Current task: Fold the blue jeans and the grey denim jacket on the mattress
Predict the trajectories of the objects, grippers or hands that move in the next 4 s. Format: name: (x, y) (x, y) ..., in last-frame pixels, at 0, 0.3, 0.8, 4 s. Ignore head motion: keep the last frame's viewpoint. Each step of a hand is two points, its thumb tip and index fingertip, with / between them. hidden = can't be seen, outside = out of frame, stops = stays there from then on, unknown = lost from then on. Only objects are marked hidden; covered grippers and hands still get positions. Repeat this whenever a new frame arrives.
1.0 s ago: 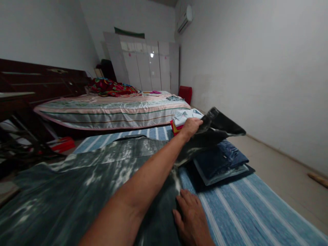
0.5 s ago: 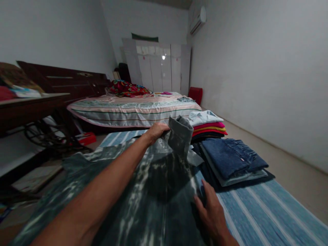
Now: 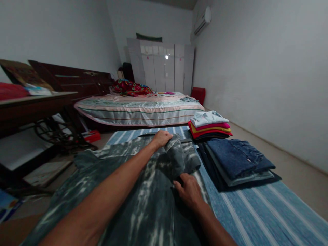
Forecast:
grey tie-dye denim jacket: (141, 195) (142, 193) (141, 185) (126, 200)
left hand: (172, 136)/(169, 141) (169, 139)/(168, 144) (173, 151)/(167, 149) (135, 152)/(133, 150)
right hand: (176, 181)/(178, 182) (176, 180)/(176, 175) (182, 178)/(182, 169) outside

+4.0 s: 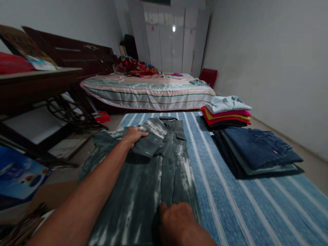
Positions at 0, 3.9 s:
grey tie-dye denim jacket: (146, 176) (139, 149)
left hand: (150, 134)/(147, 132) (181, 128)/(178, 125)
right hand: (161, 232)/(159, 215) (159, 181)/(156, 177)

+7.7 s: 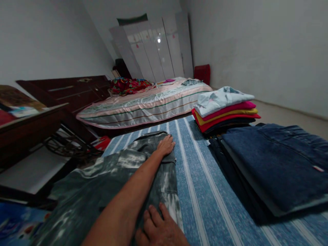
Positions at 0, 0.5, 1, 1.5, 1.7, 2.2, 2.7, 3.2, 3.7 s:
grey tie-dye denim jacket: (117, 188) (113, 191) (115, 199) (108, 227) (103, 237) outside outside outside outside
left hand: (174, 142)/(174, 139) (176, 141)/(173, 137) (180, 147)/(177, 145) (178, 176)/(176, 164) (159, 205)/(161, 191) outside outside outside outside
right hand: (139, 245)/(137, 232) outside/(136, 234) outside/(138, 234) outside/(139, 238) outside/(138, 239) outside/(146, 242) outside outside outside

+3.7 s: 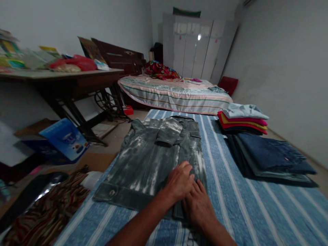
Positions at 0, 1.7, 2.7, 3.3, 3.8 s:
left hand: (191, 175)/(193, 172) (195, 161)/(191, 151) (192, 162)/(188, 150) stops
right hand: (182, 196)/(178, 185) (187, 180)/(182, 177) (186, 147)/(185, 142) stops

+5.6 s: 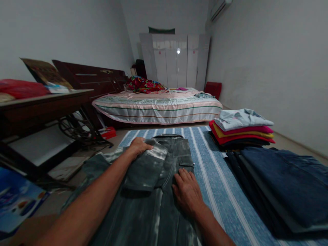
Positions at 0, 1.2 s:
left hand: (153, 147)/(150, 145) (126, 149)/(128, 151)

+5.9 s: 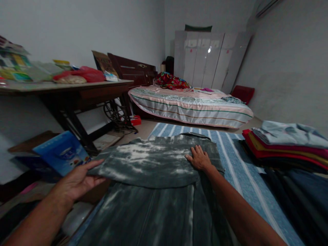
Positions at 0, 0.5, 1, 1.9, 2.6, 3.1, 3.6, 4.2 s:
grey tie-dye denim jacket: (161, 193) (157, 205) (164, 199) (166, 200) (169, 203) (167, 205) (166, 190) (167, 184)
left hand: (104, 163)/(104, 159) (123, 146)/(122, 145) outside outside outside outside outside (213, 212)/(208, 196)
right hand: (186, 155)/(191, 148) (183, 158)/(188, 152) (202, 141)/(195, 152) (200, 151)/(204, 150) unknown

